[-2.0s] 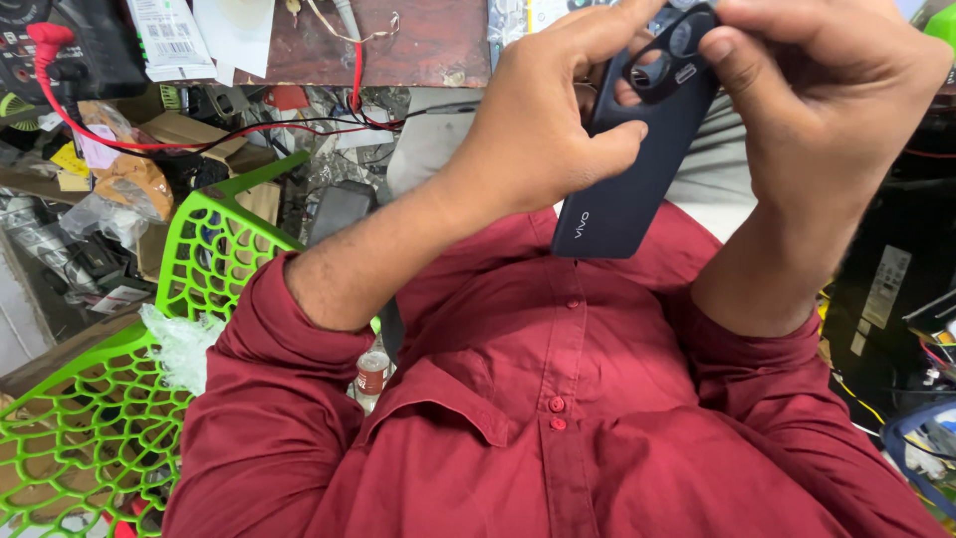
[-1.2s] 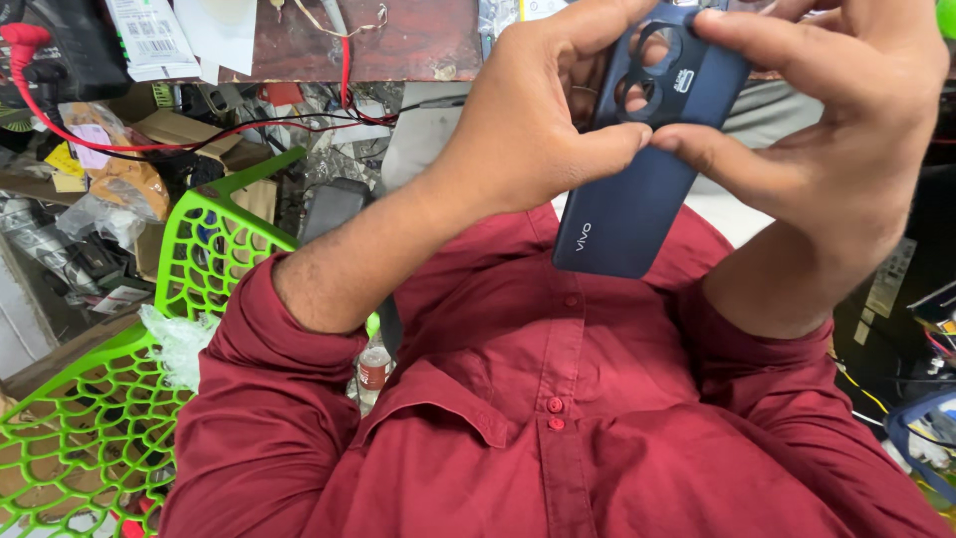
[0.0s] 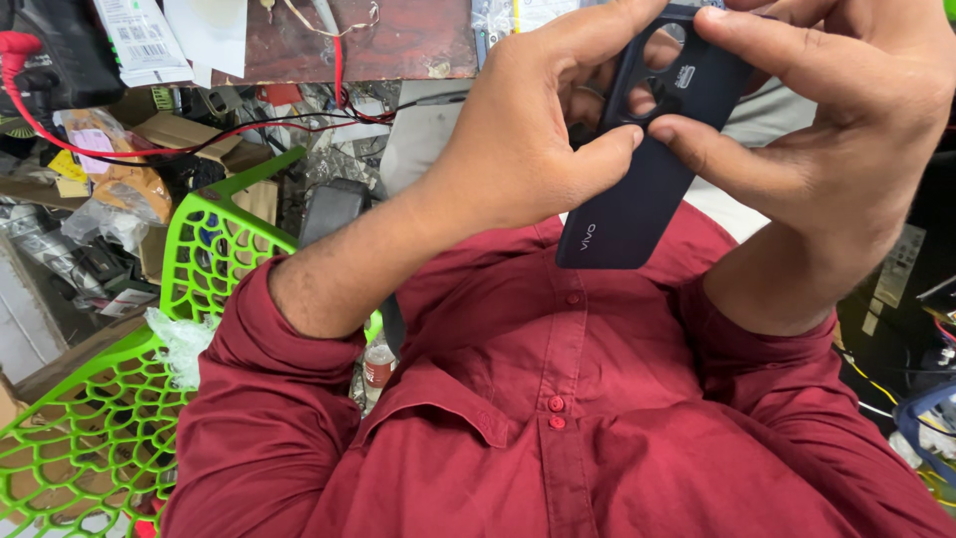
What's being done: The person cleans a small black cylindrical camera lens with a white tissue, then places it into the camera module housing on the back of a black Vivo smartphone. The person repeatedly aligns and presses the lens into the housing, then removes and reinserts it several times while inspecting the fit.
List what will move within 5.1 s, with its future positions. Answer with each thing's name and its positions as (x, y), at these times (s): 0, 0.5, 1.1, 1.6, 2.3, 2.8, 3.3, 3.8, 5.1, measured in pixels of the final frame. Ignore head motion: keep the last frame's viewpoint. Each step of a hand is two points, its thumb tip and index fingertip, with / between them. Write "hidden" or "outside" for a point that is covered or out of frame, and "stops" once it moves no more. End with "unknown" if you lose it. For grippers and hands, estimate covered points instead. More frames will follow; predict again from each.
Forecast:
dark blue Vivo phone back cover: (650, 142) (652, 135) (649, 134) (669, 120) (671, 131) (672, 132) (666, 132) (663, 137) (671, 113)
glossy two-hole camera bezel plate: (662, 72) (666, 67) (667, 66) (673, 56) (681, 71) (682, 72) (679, 72) (676, 80) (648, 74)
left hand: (630, 137)/outside (628, 93)/(667, 7) (625, 75)/(669, 3) (625, 74)/outside (632, 89)/outside (632, 92)/outside (630, 88)/outside (629, 92)/outside (628, 85)/(596, 46)
right hand: (695, 128)/(726, 36) (695, 122)/(732, 35) (691, 120)/(741, 30) (748, 70)/(773, 21) (727, 43)/(740, 28) (725, 51)/(745, 34) (719, 57)/(745, 30) (708, 66)/(737, 29) (801, 67)/(800, 47)

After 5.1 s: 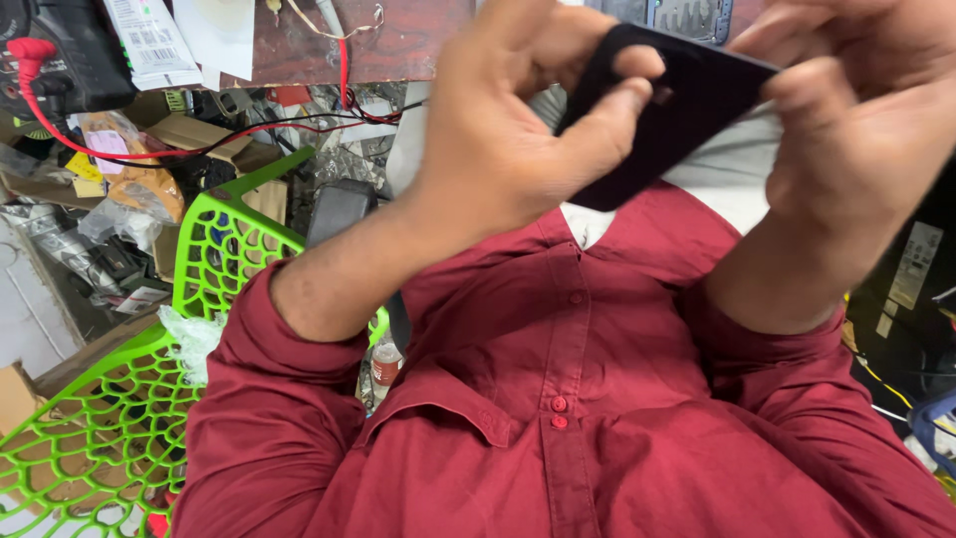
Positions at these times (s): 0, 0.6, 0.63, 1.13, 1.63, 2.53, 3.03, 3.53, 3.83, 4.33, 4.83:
dark blue Vivo phone back cover: (665, 114) (588, 18) (593, 13) (625, 27) (629, 10) (596, 3) (555, 19) (476, 13) (520, 29) (605, 79) (489, 65)
glossy two-hole camera bezel plate: (639, 75) (547, 40) (547, 39) (567, 61) (561, 35) hidden hidden hidden hidden (569, 12) hidden
left hand: (620, 86)/(586, 48) (529, 44)/(559, 100) (529, 47)/(559, 98) (561, 76)/(545, 137) (546, 106)/(536, 100) (515, 77)/(512, 92) outside outside outside outside/(515, 57) outside/(295, 11)
right hand: (795, 65)/(796, 45) (683, 30)/(692, 12) (674, 33)/(680, 10) (641, 20)/(663, 3) outside outside outside/(761, 8) outside (682, 17)/(685, 2) (666, 22)/(671, 13) (699, 21)/(699, 16)

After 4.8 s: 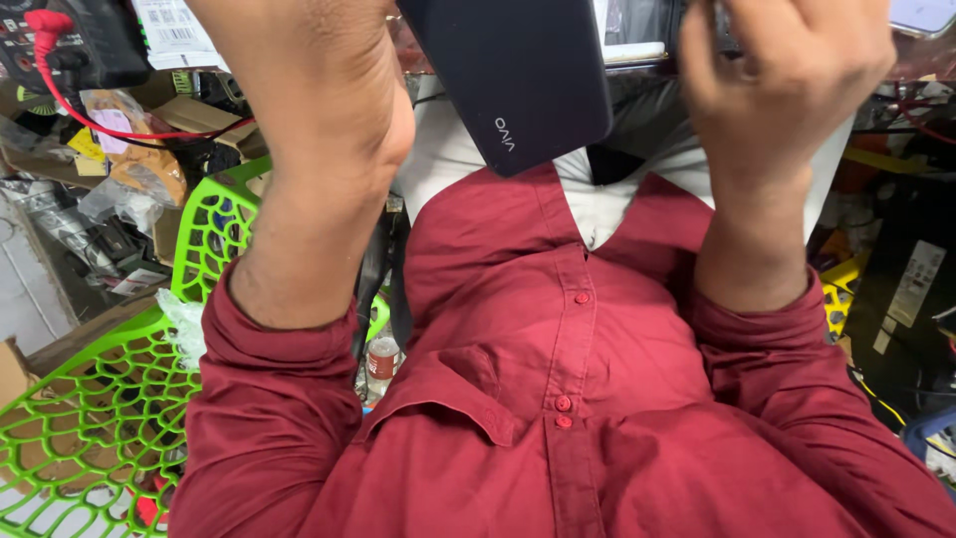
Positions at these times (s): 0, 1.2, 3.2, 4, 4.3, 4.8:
dark blue Vivo phone back cover: (511, 57) hidden (522, 62) (636, 110) stops
right hand: (726, 20)/(726, 15) (655, 18)/(648, 13) outside (688, 29)/outside (696, 30)/(728, 0) (684, 49)/outside

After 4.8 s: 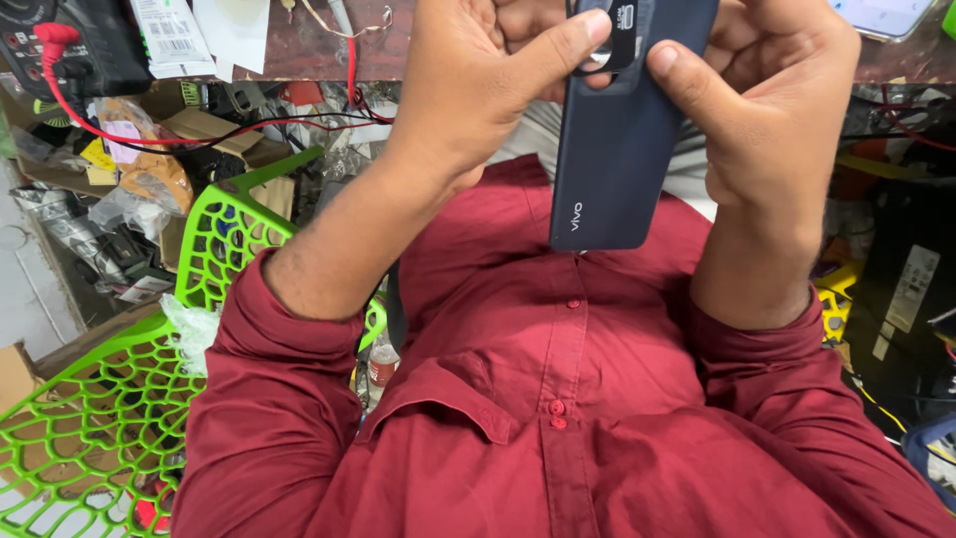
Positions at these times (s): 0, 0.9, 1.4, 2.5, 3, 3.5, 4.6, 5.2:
dark blue Vivo phone back cover: (624, 117) (634, 103) (639, 106) (640, 102) (696, 87) (682, 81) (606, 99) (609, 165)
glossy two-hole camera bezel plate: (609, 30) (629, 37) (631, 38) (632, 38) hidden hidden hidden outside
left hand: (594, 23)/(578, 19) (612, 45)/(599, 44) (612, 47)/(599, 25) (614, 38)/(596, 28) unknown
right hand: (663, 58)/outside (666, 58)/(709, 1) (656, 55)/outside (663, 53)/outside (769, 20)/outside outside (708, 51)/(682, 20) (618, 115)/(636, 93)

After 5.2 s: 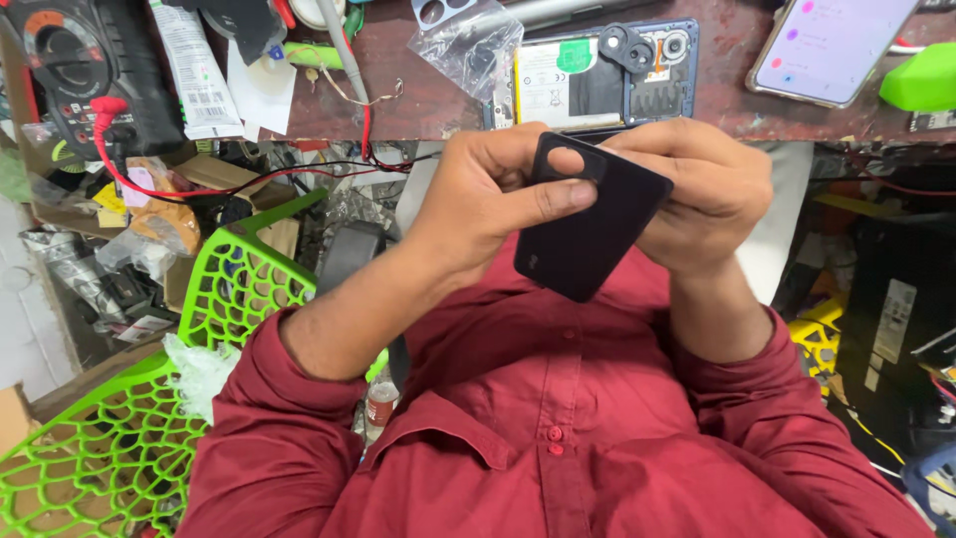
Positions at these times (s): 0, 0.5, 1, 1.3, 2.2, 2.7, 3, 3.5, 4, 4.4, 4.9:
dark blue Vivo phone back cover: (592, 215) (570, 213) (567, 188) (568, 147) (524, 161) (514, 141) (548, 135) (602, 94) (603, 70) (592, 52) (557, 15)
small black camera lens cover: (626, 48) (626, 48) (626, 48) (626, 48) (612, 47) (797, 46) (779, 61) (852, 60) (765, 53) (630, 74) (633, 73)
left hand: (584, 198)/(587, 177) (565, 149)/(579, 136) (549, 118)/(577, 110) (523, 111)/(537, 68) (464, 81)/(562, 79) (486, 89)/(572, 81) (523, 89)/(561, 51) (583, 38)/(551, 12) (593, 26)/outside (575, 29)/outside (600, 64)/(576, 19)

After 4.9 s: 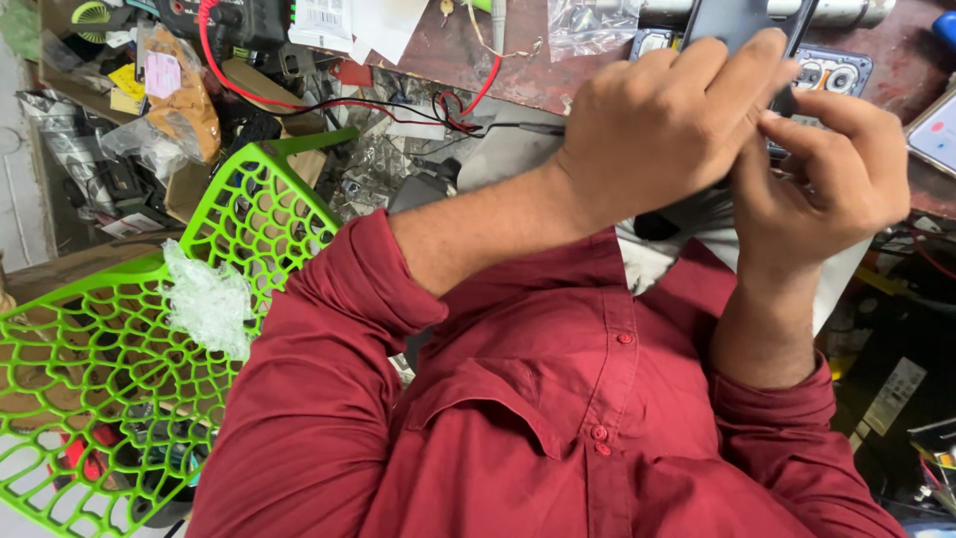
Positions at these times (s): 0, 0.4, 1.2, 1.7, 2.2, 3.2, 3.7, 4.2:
dark blue Vivo phone back cover: (747, 27) (724, 61) stops
small black camera lens cover: (781, 102) (760, 116) (757, 139) (754, 154) (724, 187) (778, 157) (807, 140) (820, 148)
left hand: (764, 86)/(762, 35) (752, 107)/(789, 66) (755, 139)/(811, 106) (749, 184)/(831, 157) (732, 201)/(809, 204) (748, 172)/(826, 138) (752, 163)/(837, 108) (764, 172)/(838, 131)
right hand: (760, 123)/(775, 120) (764, 121)/(796, 117) (800, 124)/(823, 131) (807, 141)/(829, 158) (752, 165)/(772, 185) (784, 158)/(813, 136) (763, 149)/(818, 111) (781, 140)/(826, 109)

